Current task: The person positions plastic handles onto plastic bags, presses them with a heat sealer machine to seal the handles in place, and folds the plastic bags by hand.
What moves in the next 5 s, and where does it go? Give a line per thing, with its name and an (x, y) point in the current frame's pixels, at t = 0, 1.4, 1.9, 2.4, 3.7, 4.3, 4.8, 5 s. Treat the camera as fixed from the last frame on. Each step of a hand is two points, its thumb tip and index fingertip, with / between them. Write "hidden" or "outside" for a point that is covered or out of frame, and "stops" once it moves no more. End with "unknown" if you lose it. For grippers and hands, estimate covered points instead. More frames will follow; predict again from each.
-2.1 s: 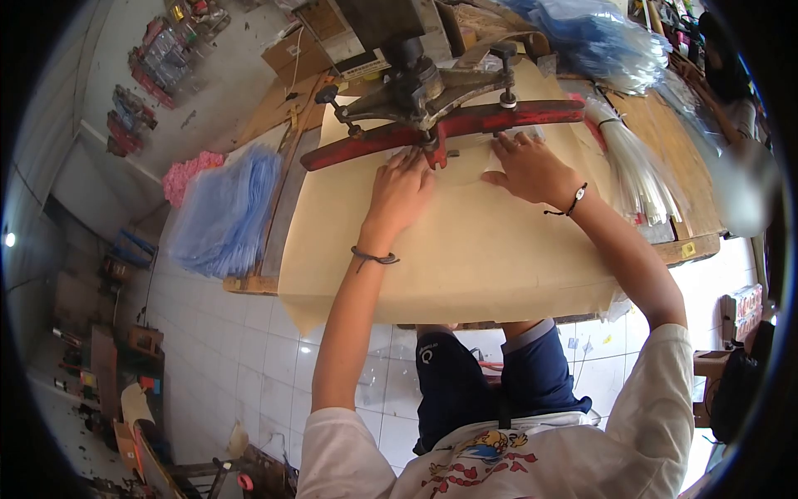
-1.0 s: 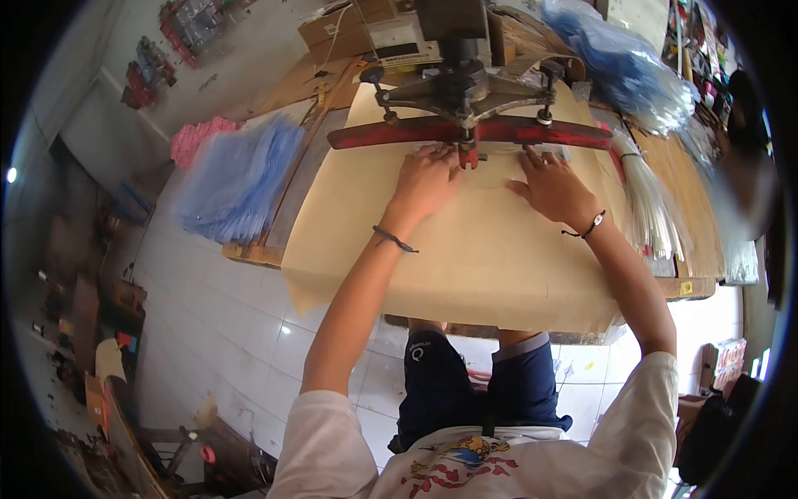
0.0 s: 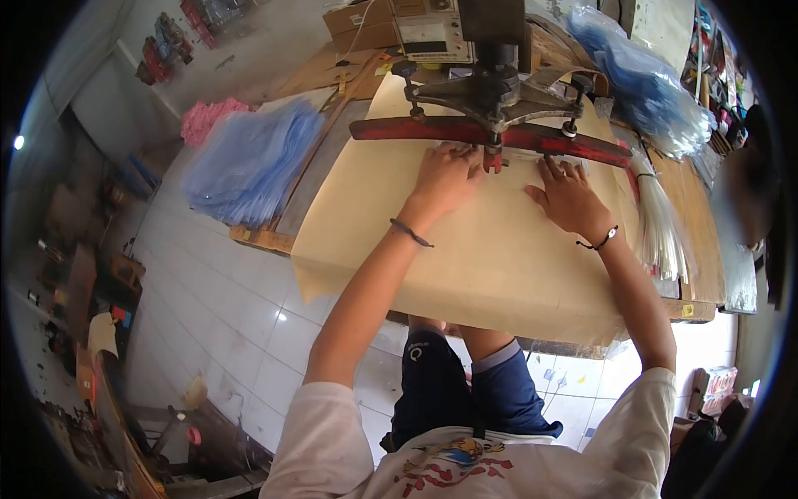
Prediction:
clear plastic bag with loop handle: (515, 157) (510, 152) (479, 151) (470, 150) (453, 156) (418, 171) (399, 211) (395, 232)
left hand: (475, 170)/(472, 159) (470, 163)/(465, 147) (459, 157)/(454, 142) (453, 153)/(448, 144) (417, 159)/(404, 148) (375, 182)/(359, 182) (407, 290)/(394, 282) (397, 327)/(383, 305)
right hand: (529, 189)/(546, 159) (519, 191)/(538, 157) (515, 181)/(522, 171) (505, 175)/(505, 169) (505, 188)/(507, 158) (515, 197)/(517, 166) (518, 216)/(513, 187) (512, 210)/(510, 197)

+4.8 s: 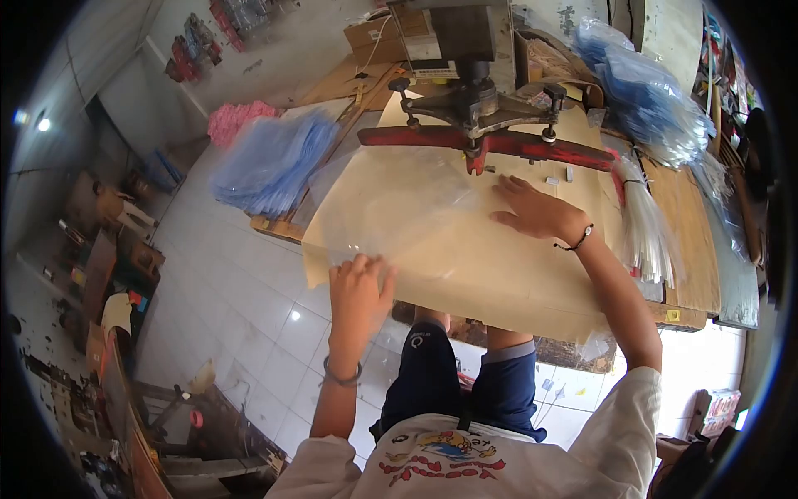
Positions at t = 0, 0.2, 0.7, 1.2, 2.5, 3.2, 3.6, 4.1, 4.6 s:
clear plastic bag with loop handle: (389, 206) (383, 223) (388, 233) (402, 255) (408, 240) (421, 234) (415, 239) (411, 248) (412, 249)
left hand: (391, 272)/(382, 266) (380, 303)/(370, 283) (383, 319)/(375, 294) (420, 340)/(410, 300) (431, 315)/(441, 296) (444, 312)/(445, 290) (447, 313)/(442, 291) (461, 323)/(443, 297) (463, 327)/(445, 299)
right hand: (496, 215)/(496, 190) (487, 209)/(490, 198) (488, 196)/(491, 199) (480, 213)/(469, 184) (482, 179)/(490, 150) (481, 193)/(493, 170) (489, 189)/(500, 223) (475, 212)/(485, 230) (475, 202)/(487, 225)

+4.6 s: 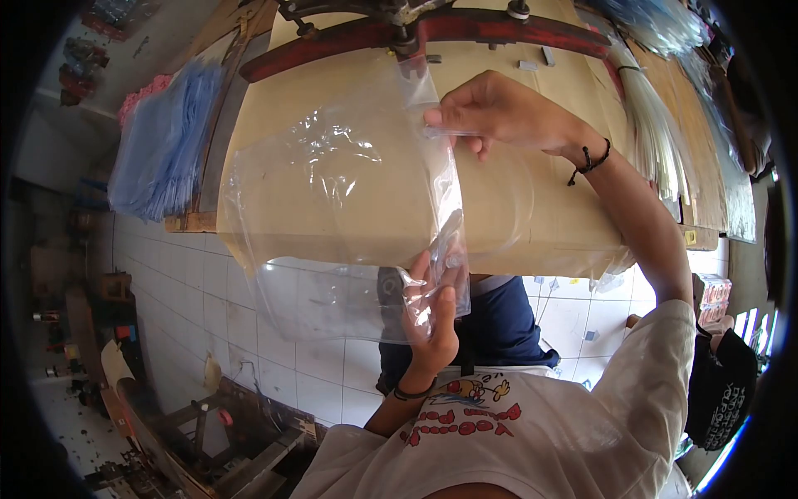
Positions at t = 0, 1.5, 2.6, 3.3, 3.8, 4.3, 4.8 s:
clear plastic bag with loop handle: (347, 210) (378, 232) hidden (726, 170) (730, 174) (726, 170) (736, 180)
left hand: (446, 291)/(413, 255) (515, 323)/(524, 288) (465, 310)/(473, 311) (320, 360)/(330, 338) (158, 169)/(151, 164) (157, 167)/(153, 161) (158, 167)/(159, 166)
right hand: (425, 121)/(450, 148) (442, 162)/(414, 150) unknown

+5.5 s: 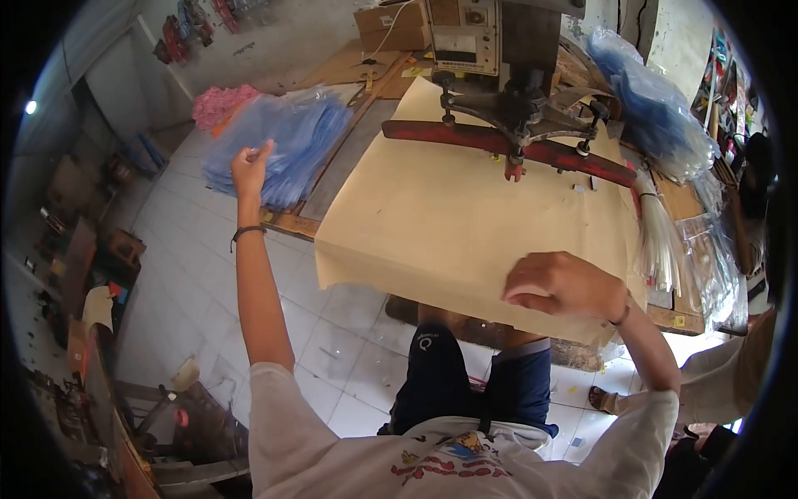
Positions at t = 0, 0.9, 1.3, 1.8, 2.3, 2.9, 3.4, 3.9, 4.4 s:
clear plastic bag: (268, 140) (337, 145) (398, 224) (414, 212) (431, 205) (445, 206) (449, 203) stops
left hand: (267, 142)/(265, 155) (305, 209)/(315, 200) (389, 326)/(404, 324) (355, 280)/(364, 266) (372, 257)/(377, 244) (370, 245)/(384, 242) (405, 249)/(414, 231) (492, 273)/(491, 236) (508, 257)/(508, 221)
right hand: (518, 302)/(514, 301) (504, 247)/(497, 238) (492, 249)/(482, 223) (488, 251)/(487, 233) (506, 238)/(502, 225) (519, 227)/(520, 228) (535, 231)/(516, 230) (540, 237)/(537, 243) (535, 242)/(528, 238)

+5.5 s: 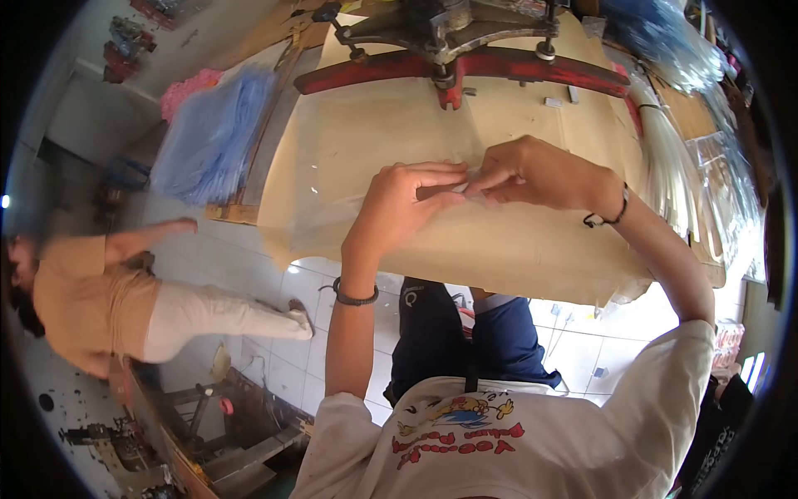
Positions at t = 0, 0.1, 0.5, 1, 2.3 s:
clear plastic bag: (380, 156) (384, 151) (405, 156) (396, 155) (378, 165)
left hand: (455, 197)/(461, 170) (455, 198)/(460, 173) (477, 196)/(473, 169) (480, 201)/(481, 174) (396, 214)/(393, 186)
right hand: (492, 201)/(469, 194) (497, 204)/(473, 194) (503, 202)/(493, 176) (504, 201)/(500, 181) (495, 211)/(487, 201)

